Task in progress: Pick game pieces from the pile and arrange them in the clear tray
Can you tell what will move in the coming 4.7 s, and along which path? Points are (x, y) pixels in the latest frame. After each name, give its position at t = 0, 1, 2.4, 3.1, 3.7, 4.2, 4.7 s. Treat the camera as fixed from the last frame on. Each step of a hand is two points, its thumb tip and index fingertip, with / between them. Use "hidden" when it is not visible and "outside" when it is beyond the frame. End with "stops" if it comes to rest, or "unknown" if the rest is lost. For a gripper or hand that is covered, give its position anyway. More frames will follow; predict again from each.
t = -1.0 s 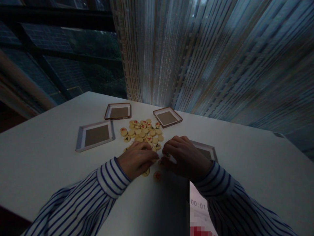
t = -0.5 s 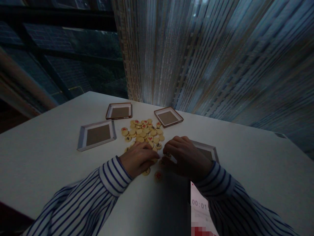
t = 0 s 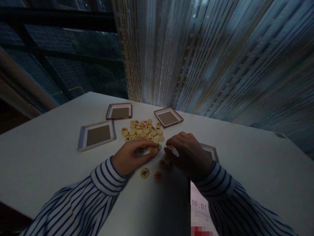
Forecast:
round wooden piece with black character: (154, 151) (154, 147) (154, 160) stops
left hand: (154, 154)/(157, 147) (153, 143)/(154, 139) (134, 130)/(133, 128) (143, 143)/(145, 139) (149, 149)/(153, 143) (150, 150)/(153, 143) (150, 145)/(151, 138)
right hand: (166, 149)/(167, 148) (158, 154)/(156, 144) (154, 162)/(156, 160) (155, 163)/(156, 157) (157, 160)/(157, 151) stops

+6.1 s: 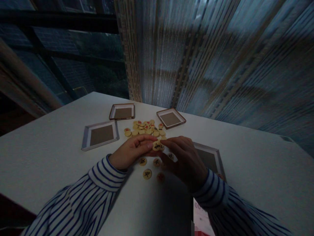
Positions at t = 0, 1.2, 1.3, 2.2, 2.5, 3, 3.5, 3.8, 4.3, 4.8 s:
round wooden piece with black character: (157, 146) (152, 156) (152, 156) (148, 158) (148, 158) (148, 158) (148, 158) hidden hidden hidden
round wooden piece with black character: (131, 159) (131, 159) (131, 159) (131, 158) (132, 158) (132, 154) (130, 150) (129, 150) (130, 152) (131, 154)
left hand: (155, 145)/(156, 140) (131, 153)/(132, 153) (132, 156)/(133, 153) (131, 162)/(136, 155) (131, 163)/(137, 155) (131, 158)/(137, 150) (128, 154)/(132, 147) (129, 157)/(132, 148) (130, 158)/(132, 149) (129, 154)/(135, 150)
right hand: (160, 153)/(159, 145) (152, 159)/(152, 156) (152, 160)/(152, 156) (150, 160)/(151, 156) (150, 161)/(150, 156) (150, 160)/(148, 151) (149, 160)/(148, 151) (149, 160)/(147, 151) (136, 161)/(134, 150) (132, 160)/(135, 151)

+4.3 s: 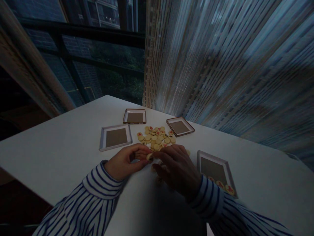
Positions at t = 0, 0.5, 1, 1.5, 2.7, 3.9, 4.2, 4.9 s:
round wooden piece with black character: (150, 157) (151, 159) (151, 159) (152, 161) (145, 166) stops
left hand: (150, 163)/(150, 154) (150, 159)/(153, 155) (149, 157)/(151, 153) (143, 147)/(144, 146) (138, 144)/(141, 143) (145, 146)/(143, 142) (143, 145)/(141, 141) (140, 144)/(141, 140)
right hand: (155, 166)/(152, 155) (152, 165)/(153, 156) (153, 165)/(154, 158) (152, 165)/(153, 158) (149, 154)/(151, 149) (144, 147)/(144, 141) (143, 147)/(143, 142) (145, 148)/(144, 140)

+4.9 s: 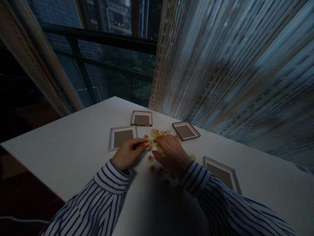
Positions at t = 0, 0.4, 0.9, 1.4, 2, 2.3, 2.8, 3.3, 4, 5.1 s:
round wooden piece with red character: (148, 146) (146, 153) stops
round wooden piece with red character: hidden hidden (170, 155) (170, 155) (171, 151) (171, 150) (174, 150) (181, 151) (220, 174) (229, 190)
left hand: (149, 147)/(149, 143) (147, 152)/(149, 151) (146, 152)/(148, 150) (147, 154)/(148, 150) (148, 149)/(150, 146) (148, 148)/(150, 146) (149, 148)/(150, 146) (149, 145)/(149, 140) (173, 165)/(169, 163) (232, 189)/(227, 190)
right hand: (153, 151)/(152, 143) (172, 147)/(169, 141) (178, 152)/(174, 147) (177, 154)/(174, 149) (172, 151)/(171, 148) (171, 152)/(170, 149) (173, 153)/(173, 148) (181, 155)/(178, 146) (219, 178)/(214, 167) (232, 199)/(234, 186)

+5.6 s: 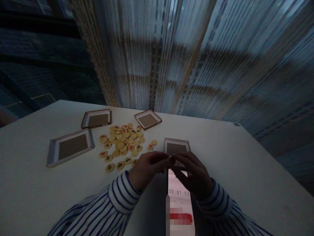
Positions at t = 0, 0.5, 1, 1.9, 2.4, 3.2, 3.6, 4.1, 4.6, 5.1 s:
round wooden piece with red character: (172, 160) (179, 148) (170, 147) (168, 152) (168, 154) (168, 154) (168, 154) hidden hidden hidden
left hand: (173, 161)/(172, 160) (161, 156)/(162, 153) (160, 157)/(162, 153) (159, 160)/(162, 154) (159, 162)/(162, 156) (154, 155)/(157, 149) (142, 134)/(144, 132) (130, 137)/(133, 136) (127, 135)/(130, 133) (116, 130)/(118, 125)
right hand: (174, 166)/(170, 157) (179, 150)/(177, 145) (170, 148)/(168, 147) (169, 155)/(167, 155) (169, 154)/(168, 155) (171, 149)/(168, 147) (170, 142)/(166, 139) (155, 144)/(151, 140) (157, 146)/(151, 144) (155, 144)/(151, 140)

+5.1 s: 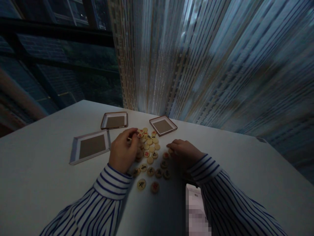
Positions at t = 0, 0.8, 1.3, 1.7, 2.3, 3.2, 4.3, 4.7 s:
left hand: (136, 135)/(137, 130) (127, 131)/(127, 124) (138, 136)/(139, 131) (137, 135)/(139, 132) (135, 135)/(138, 132) (126, 140)/(127, 138) (125, 157)/(132, 151) (127, 158)/(132, 152)
right hand: (171, 152)/(166, 147) (171, 152)/(165, 147) (172, 151)/(168, 148) (174, 149)/(169, 147) (171, 153)/(170, 151) (168, 153)/(169, 152) (137, 157)/(135, 149) (137, 156)/(137, 152)

